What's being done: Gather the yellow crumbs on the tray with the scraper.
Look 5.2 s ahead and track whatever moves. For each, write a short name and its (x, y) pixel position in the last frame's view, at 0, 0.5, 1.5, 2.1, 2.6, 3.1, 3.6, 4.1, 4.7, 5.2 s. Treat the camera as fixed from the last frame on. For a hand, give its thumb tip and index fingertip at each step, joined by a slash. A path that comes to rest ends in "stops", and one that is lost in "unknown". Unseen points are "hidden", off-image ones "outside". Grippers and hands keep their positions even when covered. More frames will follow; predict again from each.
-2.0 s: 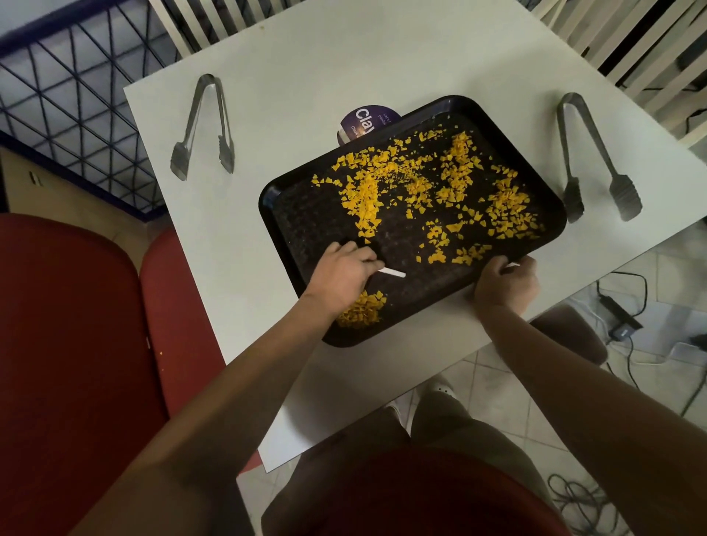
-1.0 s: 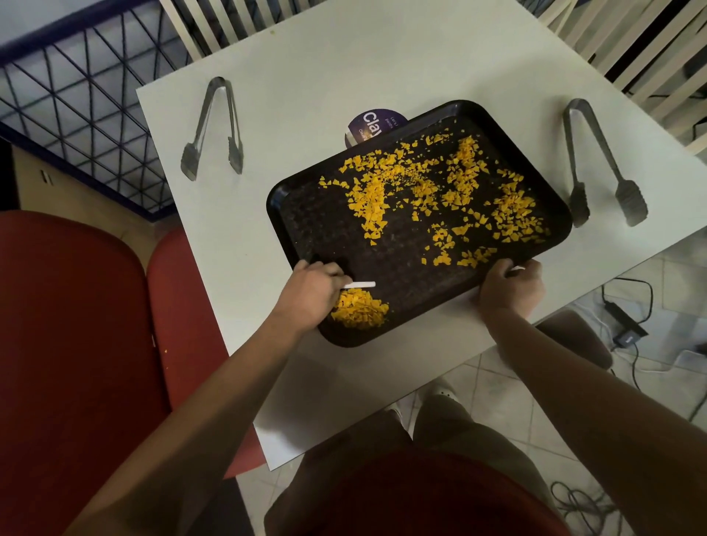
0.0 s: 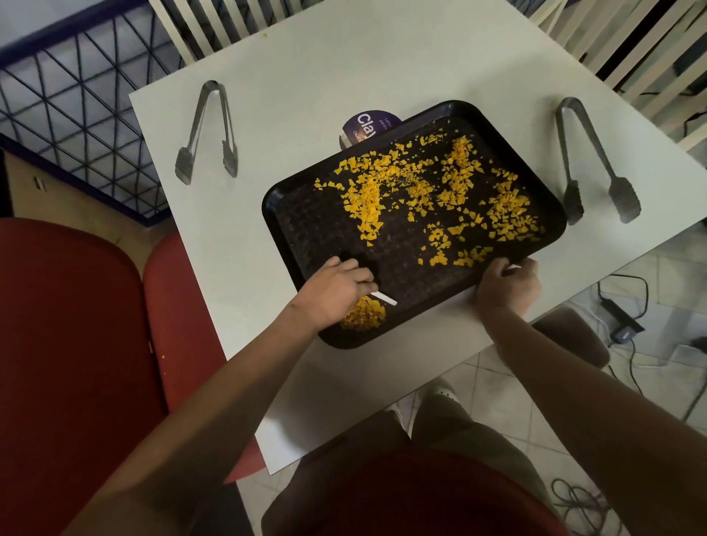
small white scraper: (383, 297) (325, 226) (319, 188) (305, 194) (357, 191) (313, 239) (334, 227) (361, 209) (379, 204) (355, 207)
left hand: (359, 293)/(381, 285) (315, 237)/(317, 229) (311, 196)/(313, 185) (295, 204)/(299, 190) (347, 204)/(353, 197) (308, 250)/(307, 233) (325, 241)/(323, 228) (349, 218)/(355, 207) (364, 207)/(371, 196) (341, 213)/(348, 203)
right hand: (511, 258)/(513, 263) (514, 258)/(550, 252) (522, 249)/(570, 233) stops

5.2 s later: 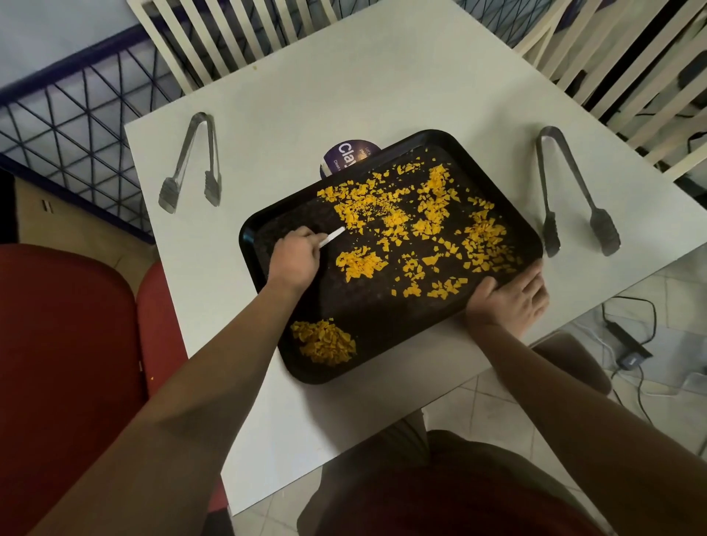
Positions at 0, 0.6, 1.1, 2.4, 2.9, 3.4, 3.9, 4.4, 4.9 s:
small white scraper: (331, 236) (353, 241) (376, 252) (396, 287) (405, 283) (326, 252) (348, 262) (373, 271) (348, 248)
left hand: (316, 242)/(325, 232) (336, 242)/(347, 230) (356, 245)/(372, 236) (392, 305)/(388, 294) (403, 299)/(398, 289) (314, 261)/(317, 251) (325, 277)/(333, 265) (353, 272)/(365, 264) (333, 253)/(341, 242)

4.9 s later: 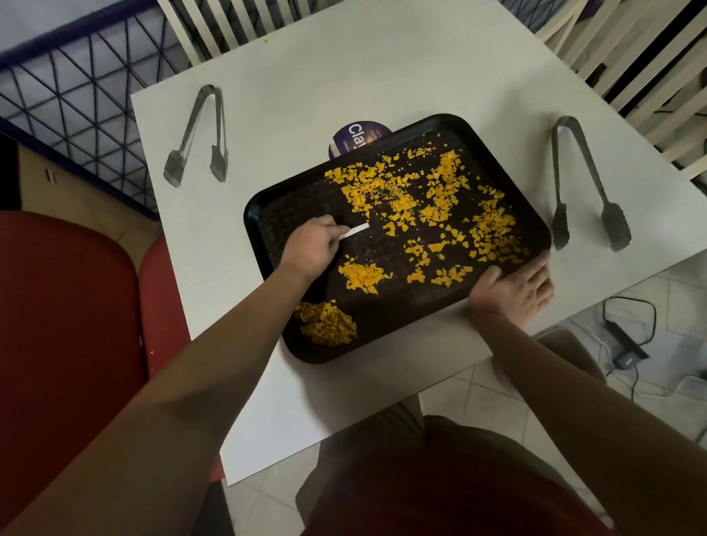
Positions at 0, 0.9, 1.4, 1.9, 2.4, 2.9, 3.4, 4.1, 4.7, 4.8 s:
small white scraper: (353, 231) (363, 258) (361, 267) (394, 277) (404, 279) (391, 275) (339, 233) (355, 278) (377, 251) (371, 266)
left hand: (338, 235)/(346, 225) (343, 256)/(356, 250) (343, 265)/(356, 258) (390, 291)/(387, 276) (399, 297)/(397, 286) (389, 296)/(385, 284) (323, 241)/(324, 230) (329, 279)/(334, 280) (351, 246)/(369, 239) (344, 256)/(364, 251)

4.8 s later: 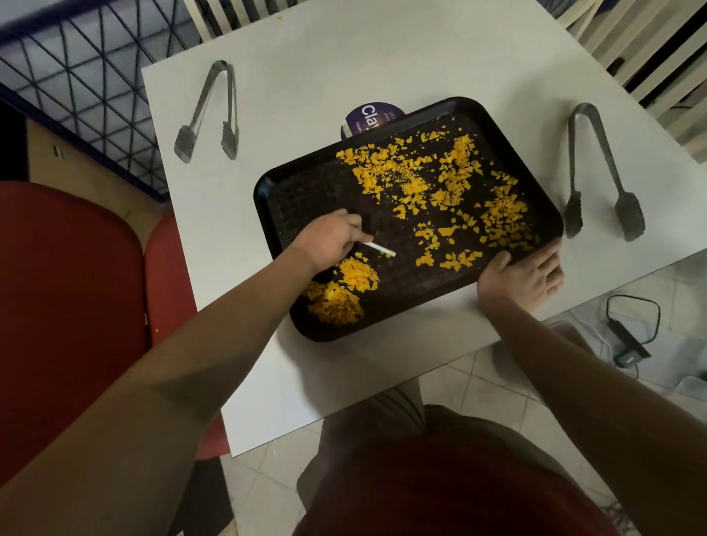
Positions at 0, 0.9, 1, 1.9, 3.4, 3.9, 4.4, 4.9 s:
small white scraper: (380, 249) (369, 249) (361, 271) (336, 258) (282, 235) (321, 243) (327, 234) (344, 244)
left hand: (354, 237)/(373, 233) (341, 243)/(360, 236) (335, 256)/(354, 253) (309, 255)/(321, 249) (288, 261)/(283, 247) (304, 258)/(318, 240) (306, 241)/(318, 230) (319, 242)/(333, 237)

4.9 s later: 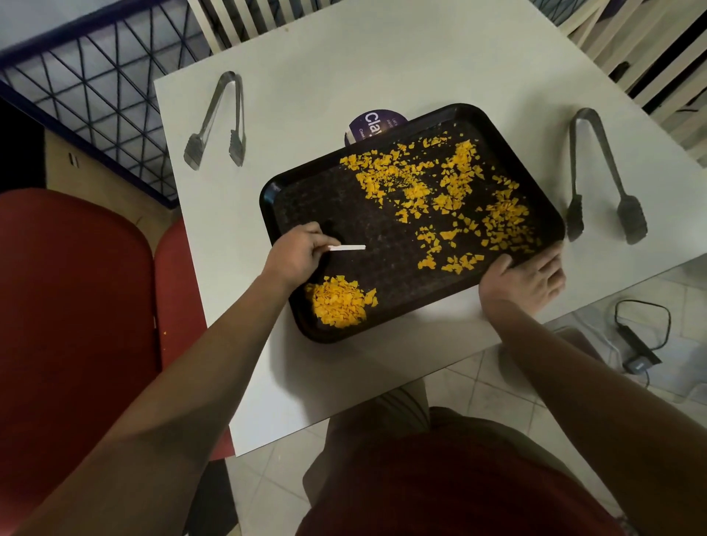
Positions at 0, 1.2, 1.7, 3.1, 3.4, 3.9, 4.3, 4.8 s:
small white scraper: (347, 248) (308, 222) (303, 220) (375, 218) (346, 197) (340, 170) (385, 168) (328, 175)
left hand: (323, 246)/(336, 240) (299, 242)/(306, 230) (291, 238)/(296, 227) (363, 224)/(363, 222) (338, 205)/(336, 201) (331, 181)/(333, 173) (376, 174)/(378, 174) (316, 186)/(319, 176)
right hand: (512, 261)/(569, 245) (512, 261)/(567, 245) (513, 260)/(569, 246) (520, 259)/(569, 245) (535, 247)/(578, 237) (530, 250)/(573, 230) stops

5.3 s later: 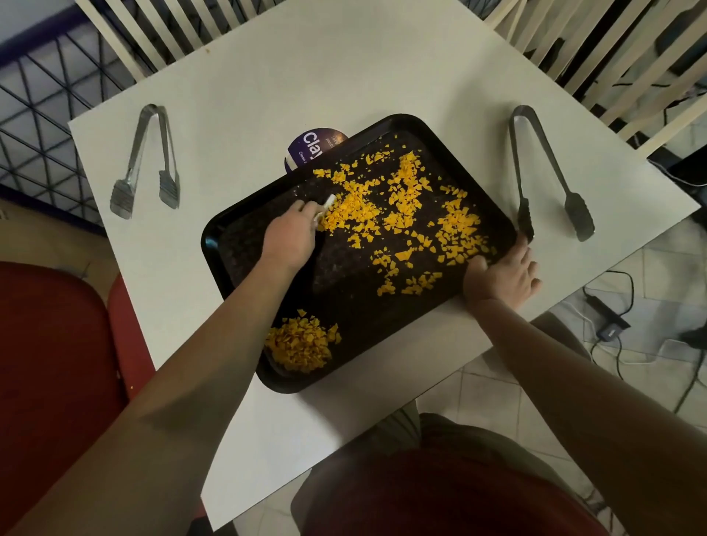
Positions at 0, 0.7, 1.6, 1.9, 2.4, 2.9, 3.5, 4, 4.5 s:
small white scraper: (326, 206) (310, 194) (345, 207) (296, 210) (348, 232) (334, 220) (334, 213) (313, 195) (307, 186)
left hand: (313, 218)/(318, 207) (300, 214)/(305, 200) (330, 220)/(338, 210) (290, 229)/(291, 214) (335, 245)/(342, 231) (320, 234)/(325, 223) (320, 221)/(326, 210) (300, 204)/(305, 192) (294, 201)/(297, 189)

